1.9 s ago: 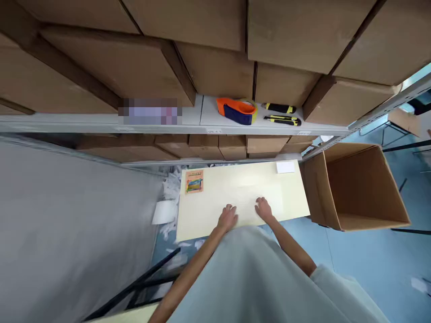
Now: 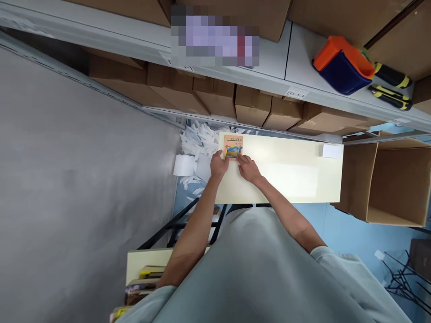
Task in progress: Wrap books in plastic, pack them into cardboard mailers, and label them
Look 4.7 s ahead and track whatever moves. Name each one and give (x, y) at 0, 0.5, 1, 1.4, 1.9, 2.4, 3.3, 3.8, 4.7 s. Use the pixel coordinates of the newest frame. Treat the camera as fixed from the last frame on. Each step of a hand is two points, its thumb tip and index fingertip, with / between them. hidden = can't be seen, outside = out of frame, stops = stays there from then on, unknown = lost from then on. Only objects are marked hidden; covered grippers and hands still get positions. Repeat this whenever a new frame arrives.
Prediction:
small orange picture book: (233, 146) (240, 146) (294, 180) (304, 180) (305, 178) (303, 178) (303, 173) (291, 175) (294, 176)
translucent plastic wrapping sheet: (290, 178) (290, 178) (290, 178) (290, 178) (290, 178) (290, 178) (304, 173) (292, 177) (320, 185)
left hand: (226, 157)/(223, 151) (232, 148)/(232, 148) (289, 182)/(285, 184) (297, 183)/(296, 184) (298, 181)/(296, 180) (296, 183)/(295, 178) (302, 179)/(298, 180) unknown
right hand: (241, 166)/(235, 158) (243, 157)/(243, 152) (300, 182)/(298, 181) (310, 182)/(309, 181) (313, 180)/(310, 180) (313, 178)/(310, 179) (302, 184)/(299, 185) (297, 181)/(295, 178) (378, 138)/(375, 125)

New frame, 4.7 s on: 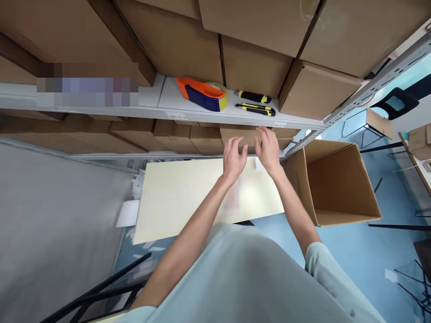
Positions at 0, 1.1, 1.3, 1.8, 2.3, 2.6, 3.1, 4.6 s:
translucent plastic wrapping sheet: (232, 197) (232, 197) (236, 195) (234, 193) (242, 198) stops
yellow and black utility knife: (256, 109) (248, 185) (247, 194) (222, 190) (222, 194) (219, 193) (217, 192) (224, 234)
left hand: (245, 147)/(245, 140) (215, 200)/(216, 197) (215, 200)/(217, 197) (214, 192)/(216, 197) (217, 195)/(218, 197) (213, 191)/(214, 194) (214, 186)/(212, 189) unknown

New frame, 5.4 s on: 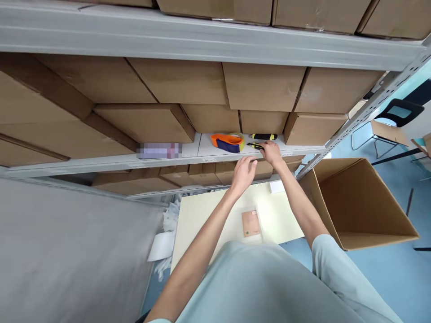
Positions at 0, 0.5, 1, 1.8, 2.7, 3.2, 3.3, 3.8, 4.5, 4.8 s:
small orange picture book: (251, 223) (251, 223) (251, 223) (252, 224) (240, 224) (221, 229) (224, 230) (226, 225) (214, 221) (209, 223)
translucent plastic wrapping sheet: (264, 221) (264, 221) (254, 221) (253, 223) (250, 221) (237, 220) (240, 223) (237, 218) (224, 214) (216, 211)
left hand: (254, 162)/(257, 160) (238, 222)/(239, 220) (244, 229)/(245, 228) (249, 225)/(246, 227) (236, 223)/(238, 224) (219, 220)/(226, 215) (219, 221)/(227, 212) (219, 218)/(223, 220) (210, 222)/(211, 223) (216, 224)/(216, 225)
right hand: (262, 150)/(259, 145) (279, 198)/(276, 196) (260, 222)/(256, 217) (258, 221)/(260, 216) (243, 223)/(248, 223) (230, 224)/(236, 221) (233, 225)/(238, 221) (234, 221)/(239, 217) (226, 218)/(233, 209) (213, 234)/(217, 218)

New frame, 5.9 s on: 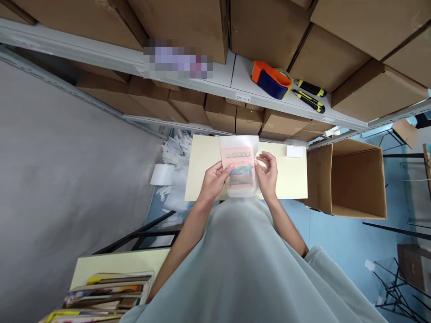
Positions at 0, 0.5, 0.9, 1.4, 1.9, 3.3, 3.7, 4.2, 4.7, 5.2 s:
small orange picture book: (238, 168) (203, 168) (197, 154) (199, 150) (202, 151) stops
translucent plastic wrapping sheet: (240, 166) (202, 166) (197, 152) (199, 149) (202, 149) stops
small cardboard mailer box: hidden hidden hidden hidden hidden hidden hidden outside (234, 222) (253, 171)
left hand: (234, 165)/(236, 162) (194, 165)/(199, 164) (190, 156)/(190, 153) (190, 155)/(190, 149) (164, 201)/(164, 194) unknown
right hand: (255, 160)/(259, 153) (209, 163)/(215, 160) (202, 147)/(207, 148) (207, 148)/(209, 147) (185, 189)/(187, 184) outside unknown

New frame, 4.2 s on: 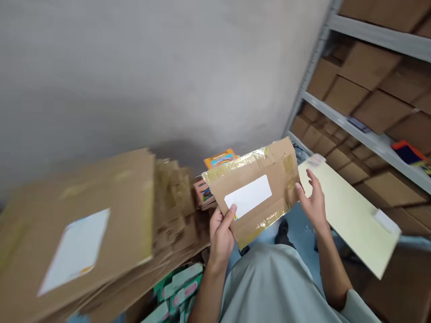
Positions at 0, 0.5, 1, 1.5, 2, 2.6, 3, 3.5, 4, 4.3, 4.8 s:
small cardboard mailer box: (255, 190) (348, 180) (356, 182) (354, 181) (348, 190) (340, 189) (343, 192) (349, 189) (345, 194) stops
left hand: (234, 205)/(235, 199) (329, 173)/(320, 169) (343, 175)/(337, 174) (342, 169)/(338, 173) (337, 183)/(335, 180) (329, 182)/(326, 180) (332, 186)/(326, 185) (344, 186)/(340, 174) (334, 195)/(338, 182) (332, 194)/(336, 184) (328, 191)/(335, 185)
right hand: (296, 186)/(304, 171) (374, 197)/(371, 194) (369, 201)/(366, 198) (364, 202)/(361, 206) (365, 203)/(364, 208) (349, 198)/(351, 197) (357, 203)/(360, 200) (359, 201)/(360, 198) (348, 211)/(356, 202) stops

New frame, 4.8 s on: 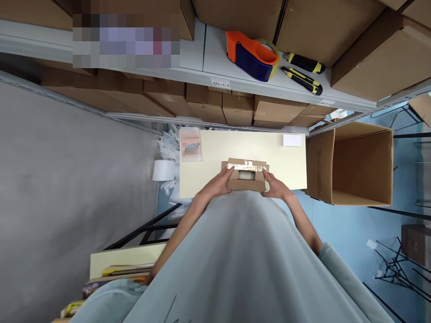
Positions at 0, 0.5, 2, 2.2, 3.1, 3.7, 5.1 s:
small cardboard mailer box: (246, 175) (246, 171) (241, 168) stops
orange and blue tape dispenser: (253, 57) (253, 57) (253, 57) (246, 58) (253, 149) (247, 171) (265, 183)
left hand: (232, 190)/(234, 168) (230, 172)/(228, 163) (240, 103)/(242, 92) (244, 78)/(250, 66) (242, 170)/(240, 167) (225, 173)/(223, 158) (212, 174)/(214, 176)
right hand: (263, 192)/(262, 169) (262, 173)/(264, 169) (265, 104)/(264, 94) (254, 71)/(254, 56) (247, 168)/(247, 157) (242, 187)/(241, 175) (257, 191)/(272, 192)

